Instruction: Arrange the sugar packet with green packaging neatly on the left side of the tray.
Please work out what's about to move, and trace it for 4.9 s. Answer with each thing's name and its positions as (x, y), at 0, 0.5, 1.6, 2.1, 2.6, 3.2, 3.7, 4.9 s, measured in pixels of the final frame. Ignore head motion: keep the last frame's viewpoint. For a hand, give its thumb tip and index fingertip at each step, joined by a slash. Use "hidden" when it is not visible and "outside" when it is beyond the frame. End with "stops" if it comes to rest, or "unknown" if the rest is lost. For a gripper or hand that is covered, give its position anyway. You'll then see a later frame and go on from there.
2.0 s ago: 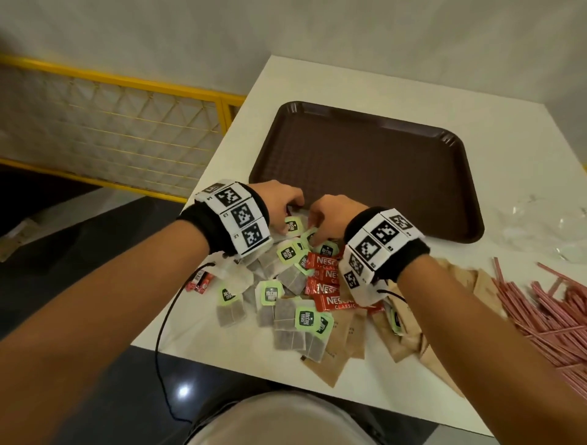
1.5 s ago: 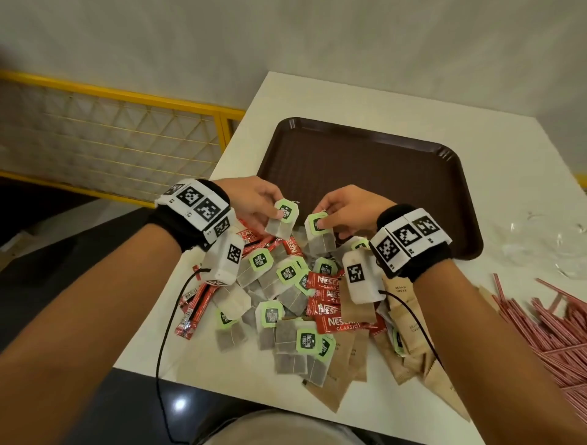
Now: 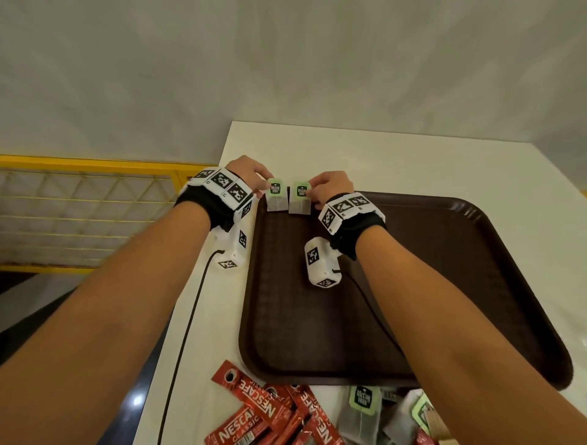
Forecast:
green-tagged tea bag: (277, 195) (277, 196) hidden (280, 181) stops
green-tagged tea bag: (300, 198) (299, 196) (302, 184) stops
green-tagged tea bag: hidden hidden outside outside outside outside (330, 422) (280, 203)
green-tagged tea bag: (360, 411) (360, 411) (360, 411) (360, 411) (358, 409) (356, 405) (364, 353) (302, 206)
left hand: (268, 187)/(270, 182) (271, 184)/(276, 179) (320, 245)/(323, 235) outside/(334, 433) outside outside (337, 404)/(347, 396) (274, 192)/(278, 184)
right hand: (308, 193)/(306, 186) (307, 190)/(305, 185) (308, 205)/(308, 198) (340, 393)/(337, 382) (349, 424)/(359, 394) outside/(356, 394) (355, 377)/(357, 357) (305, 209)/(311, 202)

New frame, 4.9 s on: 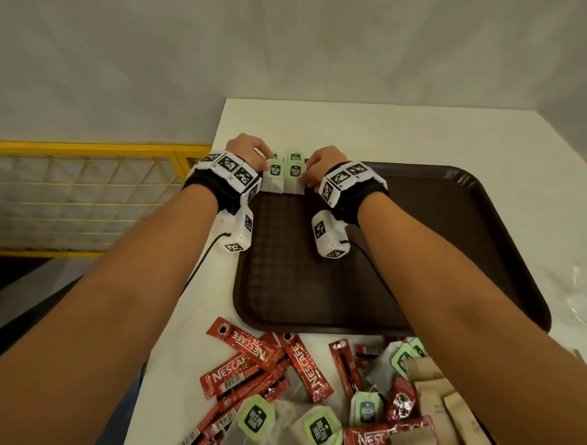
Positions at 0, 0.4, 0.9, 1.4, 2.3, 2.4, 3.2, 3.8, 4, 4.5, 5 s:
green-tagged tea bag: (251, 424) (251, 424) (251, 424) (251, 424) (251, 424) (251, 424) (273, 381) (247, 300) (259, 282) (266, 193) (273, 174)
green-tagged tea bag: (315, 428) (315, 428) (315, 428) (315, 428) (315, 428) (315, 428) (312, 401) (331, 354) (312, 354) (306, 210) (296, 176)
left hand: (267, 166)/(271, 158) (267, 166)/(270, 157) (266, 163)/(269, 154) (268, 159)/(267, 151) (308, 264)/(304, 255) (298, 346)/(298, 325) (272, 374)/(273, 365) (245, 279)/(258, 284) (254, 262)/(268, 264) (257, 184)/(261, 174) (265, 171)/(269, 162)
right hand: (297, 182)/(303, 174) (295, 180)/(304, 172) (301, 172)/(308, 169) (302, 173)/(307, 172) (305, 199)/(307, 200) (291, 253)/(291, 249) (319, 407)/(317, 396) (328, 348)/(309, 356) (319, 343)/(295, 336) (310, 202)/(302, 197) (295, 171)/(294, 164)

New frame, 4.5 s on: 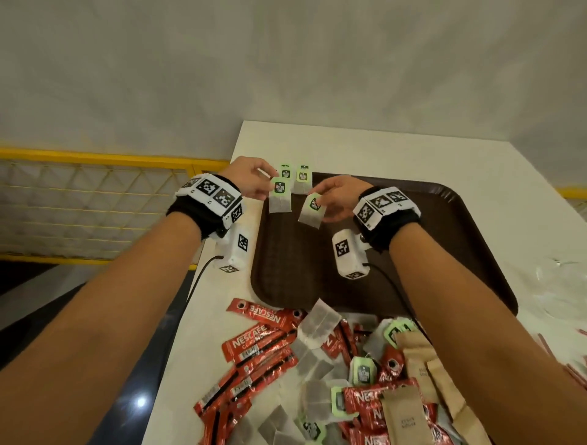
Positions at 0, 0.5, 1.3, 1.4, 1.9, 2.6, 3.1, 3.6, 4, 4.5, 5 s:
green-tagged tea bag: (280, 195) (284, 182) stops
green-tagged tea bag: (313, 210) (304, 185) (302, 186) (303, 187) (303, 182) stops
green-tagged tea bag: hidden hidden hidden hidden hidden hidden (305, 371) (315, 336) (293, 258) (284, 217) (283, 197)
green-tagged tea bag: (318, 323) (318, 323) (318, 323) (318, 323) (318, 323) (317, 321) (323, 300) (330, 277) (329, 268) (321, 220) (305, 198)
left hand: (273, 187)/(277, 179) (277, 179)/(281, 172) (275, 177)/(277, 170) (275, 172)/(278, 167) (304, 274)/(301, 265) (293, 392)/(306, 344) (302, 378)/(304, 351) (312, 311)/(316, 316) (292, 256)/(295, 235) (280, 210)/(291, 202) (277, 186)/(287, 181)
right hand: (316, 204)/(310, 199) (303, 181)/(302, 175) (301, 176)/(301, 170) (302, 174)/(303, 170) (296, 228)/(296, 223) (308, 346)/(298, 311) (311, 328)/(307, 313) (322, 286)/(335, 289) (317, 256)/(318, 258) (323, 217)/(323, 214) (311, 196)/(311, 194)

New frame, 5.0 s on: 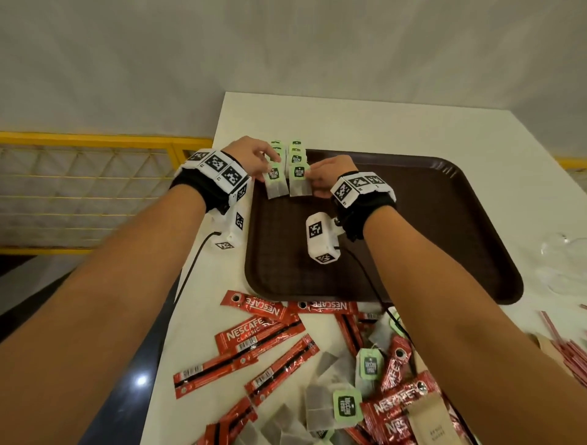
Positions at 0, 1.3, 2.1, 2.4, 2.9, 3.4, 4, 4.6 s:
green-tagged tea bag: (275, 180) (274, 174) (279, 172) (276, 172) (274, 164) stops
green-tagged tea bag: (299, 180) (295, 176) (294, 172) (295, 173) (295, 165) stops
green-tagged tea bag: (333, 406) (333, 406) (333, 406) (333, 406) (333, 406) (335, 393) (268, 211) (274, 179)
green-tagged tea bag: (369, 369) (369, 369) (369, 369) (369, 369) (369, 369) (365, 364) (329, 244) (296, 179)
left hand: (269, 167)/(279, 161) (277, 157)/(273, 151) (276, 187)/(274, 175) (279, 176)/(277, 166) (310, 374)/(304, 345) (335, 395)/(319, 380) (263, 204)/(265, 203) (270, 174)/(274, 164)
right hand: (306, 177)/(306, 175) (297, 171)/(302, 170) (295, 181)/(306, 177) (294, 176)/(307, 176) (306, 332)/(298, 311) (373, 379)/(354, 339) (334, 237)/(330, 230) (301, 174)/(299, 165)

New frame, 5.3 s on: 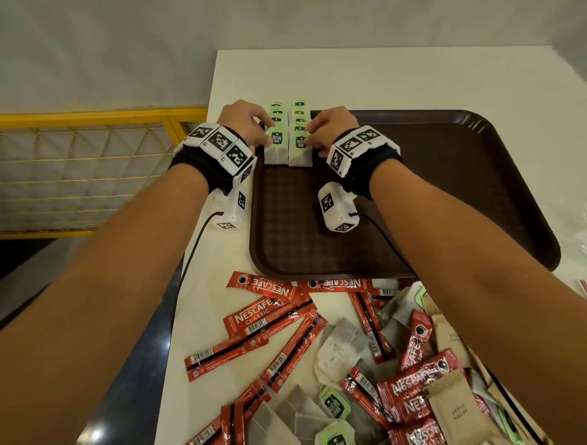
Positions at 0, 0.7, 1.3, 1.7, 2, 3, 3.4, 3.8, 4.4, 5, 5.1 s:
green-tagged tea bag: hidden hidden hidden hidden hidden (407, 325) (353, 279) (288, 203) (276, 157) (276, 167) (278, 167)
green-tagged tea bag: hidden hidden (411, 305) (411, 305) (405, 305) (428, 270) (399, 245) (339, 200) (305, 156) (301, 161) (300, 160)
left hand: (274, 141)/(274, 125) (287, 170)/(279, 151) (289, 162)/(287, 146) (375, 309)/(371, 284) (398, 339)/(384, 301) (393, 316)/(401, 300) (355, 263)/(371, 258) (288, 192)/(294, 178) (270, 150)/(267, 142) (275, 167)/(272, 148) (280, 181)/(276, 159)
right hand: (302, 141)/(304, 132) (284, 160)/(310, 139) (309, 153)/(323, 136) (405, 247)/(398, 235) (416, 313)/(399, 285) (420, 271)/(416, 255) (393, 244)/(398, 230) (342, 198)/(326, 185) (314, 152)/(308, 142) (307, 159)/(310, 149) (304, 157)/(309, 147)

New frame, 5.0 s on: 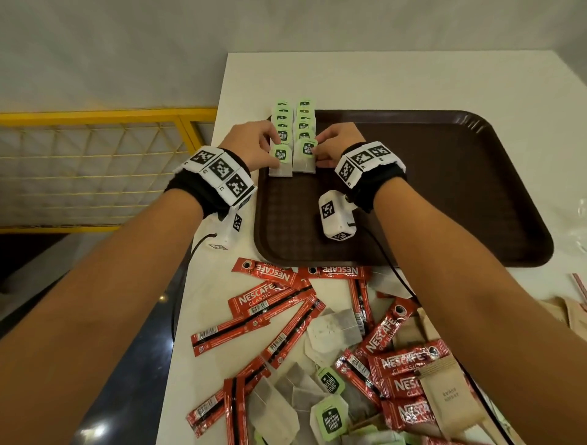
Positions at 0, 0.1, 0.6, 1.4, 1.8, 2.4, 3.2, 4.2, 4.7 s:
green-tagged tea bag: (281, 161) (283, 160) (286, 158) (285, 151) (286, 150) (284, 151) (280, 159) stops
green-tagged tea bag: (273, 412) (273, 412) (273, 412) (273, 412) (273, 412) (273, 412) (273, 416) (267, 246) (283, 213)
green-tagged tea bag: (328, 337) (328, 337) (328, 337) (328, 337) (328, 337) (328, 337) (325, 331) (325, 231) (321, 194)
left hand: (280, 161)/(277, 144) (285, 175)/(281, 154) (280, 170)/(280, 168) (280, 162)/(281, 160) (281, 162)/(284, 159) (279, 162)/(283, 151) (278, 415)/(299, 360) (275, 245)/(291, 235) (278, 208)/(284, 207)
right hand: (311, 155)/(313, 145) (308, 153)/(312, 143) (307, 168)/(310, 153) (305, 165)/(311, 155) (309, 160)/(312, 155) (309, 162)/(313, 154) (334, 343)/(322, 304) (302, 224)/(319, 228) (326, 195)/(316, 193)

